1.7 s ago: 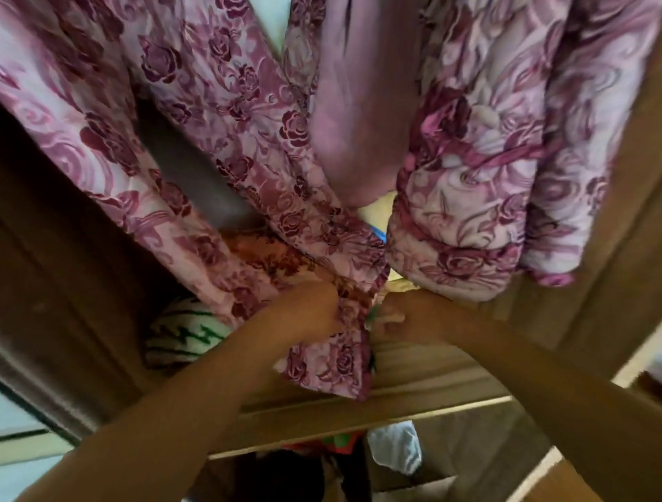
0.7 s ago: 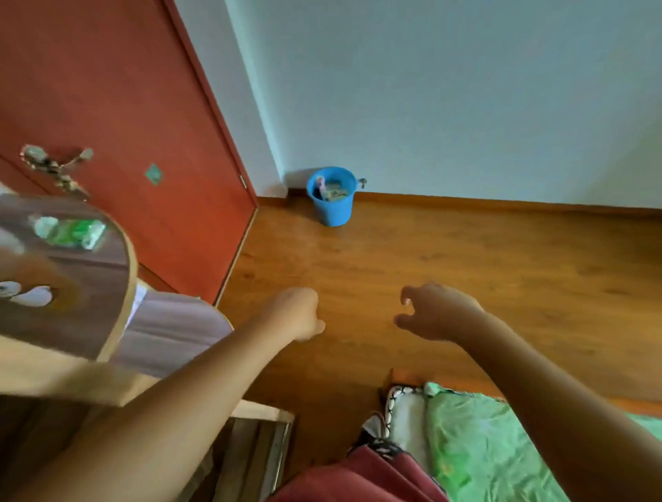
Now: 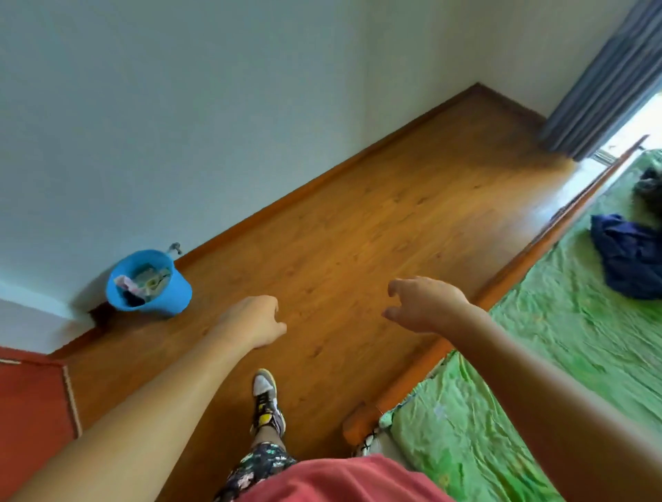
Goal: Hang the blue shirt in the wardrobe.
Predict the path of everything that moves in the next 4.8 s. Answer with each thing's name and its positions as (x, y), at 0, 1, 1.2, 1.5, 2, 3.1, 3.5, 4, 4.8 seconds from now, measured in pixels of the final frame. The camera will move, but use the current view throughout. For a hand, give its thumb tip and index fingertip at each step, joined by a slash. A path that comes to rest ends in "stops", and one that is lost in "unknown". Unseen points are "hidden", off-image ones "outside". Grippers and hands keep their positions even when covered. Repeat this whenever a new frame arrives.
blue short-sleeved shirt: (631, 257) (631, 257) (631, 257) (631, 257) (631, 257) (631, 257) outside outside outside
left hand: (285, 320)/(276, 303) (432, 82)/(435, 71) (511, 53)/(514, 43) (608, 38)/(619, 26) outside (616, 224)/(623, 238) (613, 242)/(623, 252) outside outside
right hand: (380, 307)/(389, 291) (507, 114)/(527, 113) (587, 80)/(606, 85) outside outside (640, 260)/(652, 272) (634, 277)/(640, 281) outside outside

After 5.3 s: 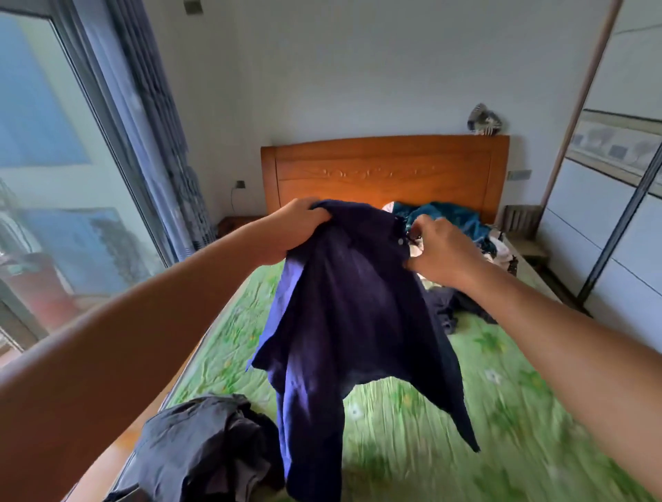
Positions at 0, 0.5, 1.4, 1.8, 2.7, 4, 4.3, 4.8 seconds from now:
blue short-sleeved shirt: (346, 311) (357, 358) (354, 327) (380, 320) outside outside outside outside
left hand: (327, 216)/(339, 216) (340, 215)/(371, 189) (303, 218)/(293, 203) (325, 216)/(333, 192) outside outside outside outside
right hand: (403, 260)/(416, 239) (346, 267)/(357, 276) (482, 248)/(462, 227) (583, 237)/(570, 222) unknown

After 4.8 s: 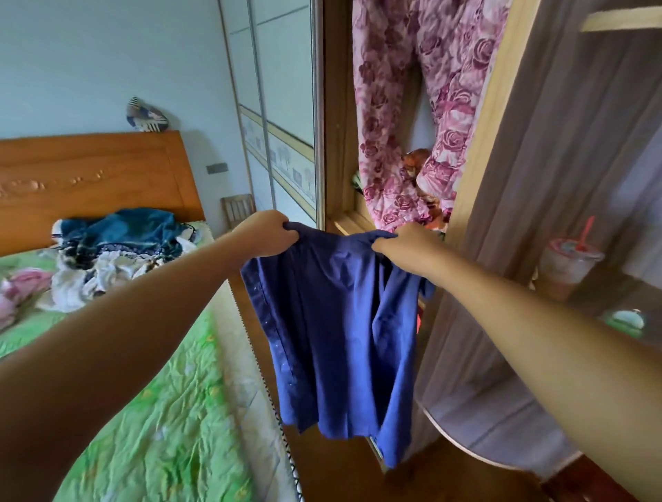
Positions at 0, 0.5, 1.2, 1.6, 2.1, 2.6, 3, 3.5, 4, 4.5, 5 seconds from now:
blue short-sleeved shirt: (339, 331) (337, 273) (354, 196) (357, 145) (363, 60) (385, 125) (391, 187) (388, 194) (350, 101) stops
left hand: (293, 232)/(283, 241) (323, 191)/(307, 196) (357, 154)/(349, 154) (398, 117)/(389, 119) outside (420, 80)/(421, 76) (403, 146)/(413, 140) (399, 157)/(401, 153) (418, 78)/(420, 77) outside outside
right hand: (380, 246)/(397, 255) (366, 192)/(379, 205) (394, 155)/(407, 166) (417, 107)/(428, 125) outside (474, 82)/(485, 97) (431, 166)/(444, 177) (428, 175)/(441, 179) (428, 78)/(437, 82) outside outside

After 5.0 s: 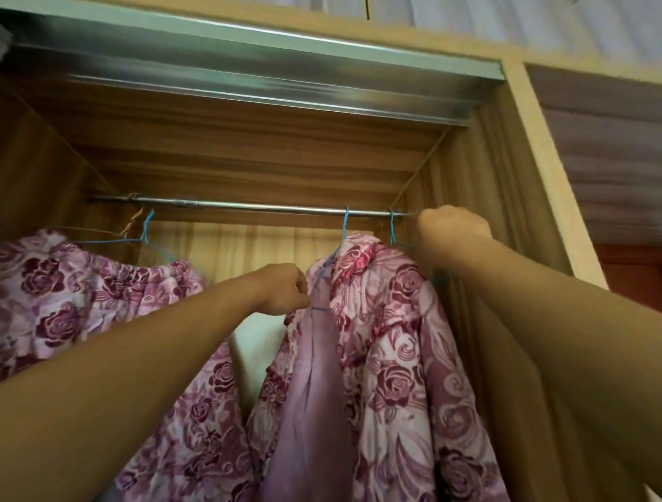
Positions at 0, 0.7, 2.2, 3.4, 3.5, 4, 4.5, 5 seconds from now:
blue wire hanger: (397, 243) (404, 248) (515, 374) (276, 475) (245, 500) outside (114, 493) outside
left hand: (308, 299)/(303, 302) (305, 304)/(303, 302) (315, 325)/(316, 326) (220, 387)/(227, 397) (212, 415)/(222, 415) (151, 397)/(164, 435) (125, 434)/(137, 397) outside
right hand: (411, 238)/(423, 229) (445, 256)/(438, 259) (432, 213)/(434, 204) (155, 272)/(153, 291) (121, 287)/(117, 303) (187, 287)/(175, 287) (279, 341)/(281, 347) outside

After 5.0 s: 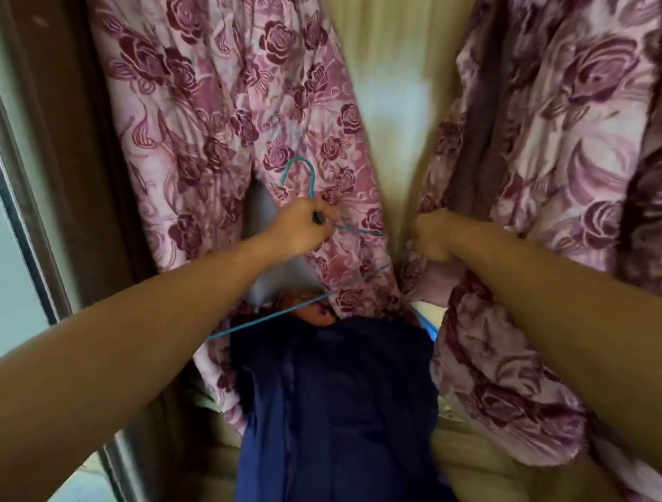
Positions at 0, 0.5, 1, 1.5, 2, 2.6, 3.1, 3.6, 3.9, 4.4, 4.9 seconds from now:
blue short-sleeved shirt: (336, 409) (342, 426) (348, 408) (367, 389) (365, 393) (366, 400) (373, 402) (374, 409) (376, 388) (397, 394) (389, 391)
blue wire hanger: (310, 259) (309, 323) (299, 293) (314, 276) (319, 281) (342, 300) (371, 300) (389, 305) (395, 293) (408, 273) (410, 278)
left hand: (325, 227)/(332, 224) (310, 292)/(320, 295) (300, 261)/(306, 264) (317, 245)/(324, 248) (322, 244)/(331, 247) (349, 270)/(359, 271) (314, 276)/(319, 277) (300, 345)/(306, 345) (268, 303)/(272, 292) (329, 338)/(335, 332) (330, 325)/(339, 320)
right hand: (412, 243)/(420, 245) (373, 351)/(377, 325) (401, 289)/(403, 289) (414, 252)/(404, 248) (405, 258)/(397, 252) (365, 270)/(362, 274) (372, 264)/(404, 276) (394, 269)/(423, 280) (401, 257)/(414, 270) (416, 236)/(443, 258) (416, 240)/(444, 262)

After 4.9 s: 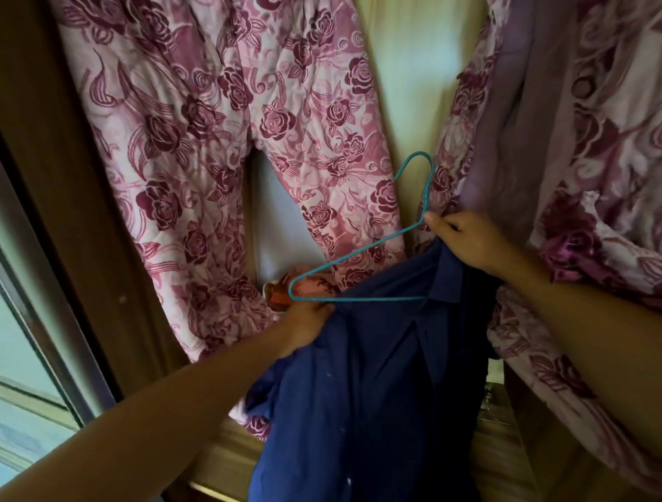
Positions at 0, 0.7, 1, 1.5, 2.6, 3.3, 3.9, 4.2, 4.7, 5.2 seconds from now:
blue short-sleeved shirt: (372, 383) (360, 358) (340, 348) (302, 250) (294, 38) (246, 11) (277, 57) (293, 69) (287, 115) (287, 115)
blue wire hanger: (416, 259) (407, 255) (357, 217) (312, 80) outside outside outside stops
left hand: (327, 305)/(338, 301) (272, 244)/(276, 244) (322, 219)/(316, 210) (278, 95)/(274, 83) outside outside outside outside (262, 49)/(260, 53) (227, 280)/(213, 286)
right hand: (425, 215)/(459, 241) (418, 211)/(444, 236) (370, 188)/(405, 219) (343, 87)/(351, 105) outside outside outside outside (314, 50)/(342, 66) (288, 254)/(319, 249)

